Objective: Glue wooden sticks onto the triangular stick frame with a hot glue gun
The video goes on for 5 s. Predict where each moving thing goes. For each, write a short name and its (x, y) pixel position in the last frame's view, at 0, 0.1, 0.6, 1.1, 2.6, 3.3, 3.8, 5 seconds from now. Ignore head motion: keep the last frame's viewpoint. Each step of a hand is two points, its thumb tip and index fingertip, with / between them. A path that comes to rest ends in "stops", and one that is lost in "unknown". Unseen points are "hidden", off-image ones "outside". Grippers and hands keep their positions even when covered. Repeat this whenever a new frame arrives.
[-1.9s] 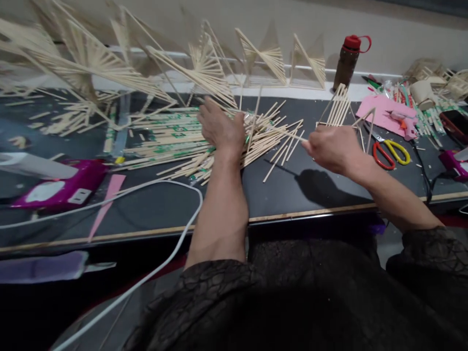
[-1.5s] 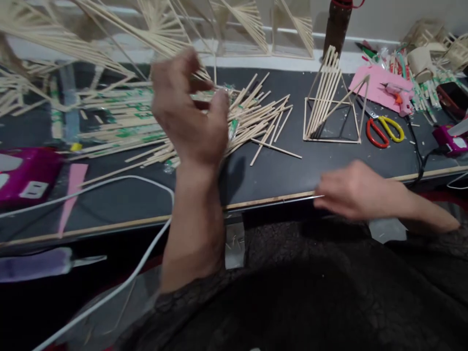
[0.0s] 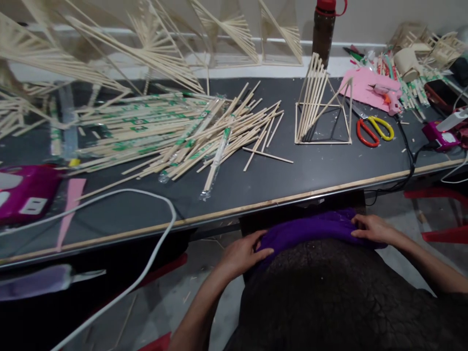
purple cloth: (314, 230) (315, 229) (312, 231) (289, 207) (286, 190) (290, 189) (302, 252) (332, 202)
left hand: (270, 248)/(267, 234) (268, 255)/(270, 243) (261, 241)/(264, 239) (210, 205)/(209, 196) (214, 168)/(210, 159) (236, 222)/(255, 211) unknown
right hand: (352, 233)/(352, 227) (352, 232)/(353, 230) (353, 233)/(358, 234) (365, 166)/(366, 165) (328, 174)/(324, 173) (347, 171)/(341, 169) (349, 225)/(341, 219) (384, 151)/(375, 149)

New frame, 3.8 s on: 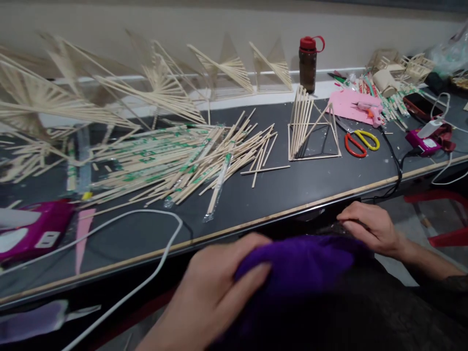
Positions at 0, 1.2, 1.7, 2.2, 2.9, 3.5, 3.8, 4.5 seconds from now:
purple cloth: (300, 265) (324, 213) (274, 214) (272, 204) (283, 212) (282, 208) stops
right hand: (341, 234)/(334, 229) (364, 162)/(357, 161) (305, 169)/(309, 161) (310, 154)/(314, 155) (198, 159)/(194, 162) (258, 155)/(258, 159) (278, 188)/(275, 183) (273, 195)/(269, 186)

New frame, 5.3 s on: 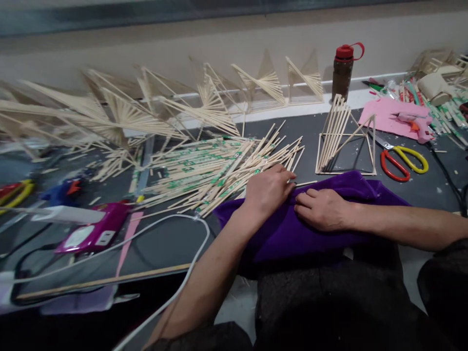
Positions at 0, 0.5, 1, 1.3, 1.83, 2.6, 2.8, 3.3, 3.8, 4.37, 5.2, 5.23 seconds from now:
single wooden stick: (301, 184) (277, 134) (312, 135) (335, 125) (339, 116) (348, 124) (346, 125) (344, 132) (344, 133) (343, 136) stops
left hand: (288, 181)/(290, 181) (283, 144)/(282, 143) (325, 128)/(320, 130) (349, 115)/(345, 118) (346, 115)/(342, 127) (320, 127)/(314, 129) (328, 139)/(326, 139) (332, 144)/(334, 140) (335, 149)/(335, 144) (337, 150)/(335, 147) stops
right hand: (300, 212)/(300, 213) (295, 205)/(295, 195) (353, 118)/(349, 131) (346, 74)/(342, 86) (347, 63)/(350, 71) (356, 68)/(365, 79) (352, 77)/(363, 85) (346, 95)/(354, 97) (345, 98)/(353, 100) (352, 105)/(354, 110) (349, 112)/(349, 116) (349, 112)/(349, 116)

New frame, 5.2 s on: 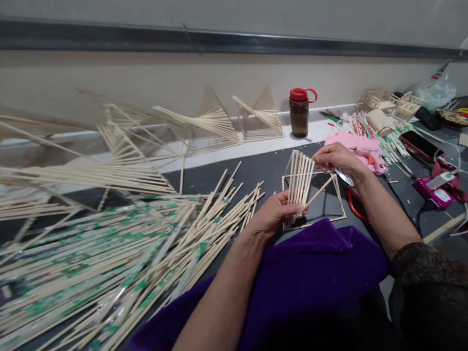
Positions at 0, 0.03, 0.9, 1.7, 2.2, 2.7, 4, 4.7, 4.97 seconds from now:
right hand: (314, 160)/(314, 163) (314, 160)/(314, 162) (314, 162)/(313, 163) (311, 164)/(308, 165) (310, 163)/(307, 164) (308, 163)/(307, 164) stops

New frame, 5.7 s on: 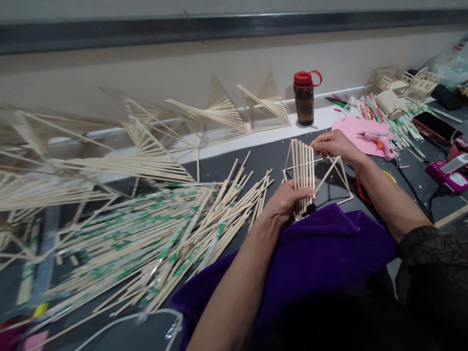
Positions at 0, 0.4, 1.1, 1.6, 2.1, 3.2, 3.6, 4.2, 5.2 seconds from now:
left hand: (318, 192)/(315, 184) (318, 193)/(316, 185) (318, 193)/(316, 185) (318, 193)/(316, 185) (318, 194)/(316, 186) (318, 181)/(316, 182) stops
right hand: (315, 149)/(311, 151) (312, 147)/(311, 150) (312, 147)/(309, 149) (311, 148)/(308, 150) (312, 148)/(308, 150) (311, 149)/(308, 151) (311, 149)/(308, 151) (314, 144)/(311, 147) (384, 145)/(388, 147)

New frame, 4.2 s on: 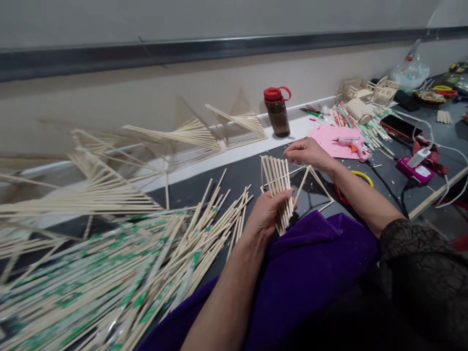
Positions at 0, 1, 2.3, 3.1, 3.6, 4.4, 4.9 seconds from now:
pink hot glue gun: (354, 144) (351, 143) (314, 135) (312, 142) stops
right hand: (289, 156)/(287, 159) (358, 148)/(362, 149) (318, 145)/(322, 146) (313, 149)/(319, 151) stops

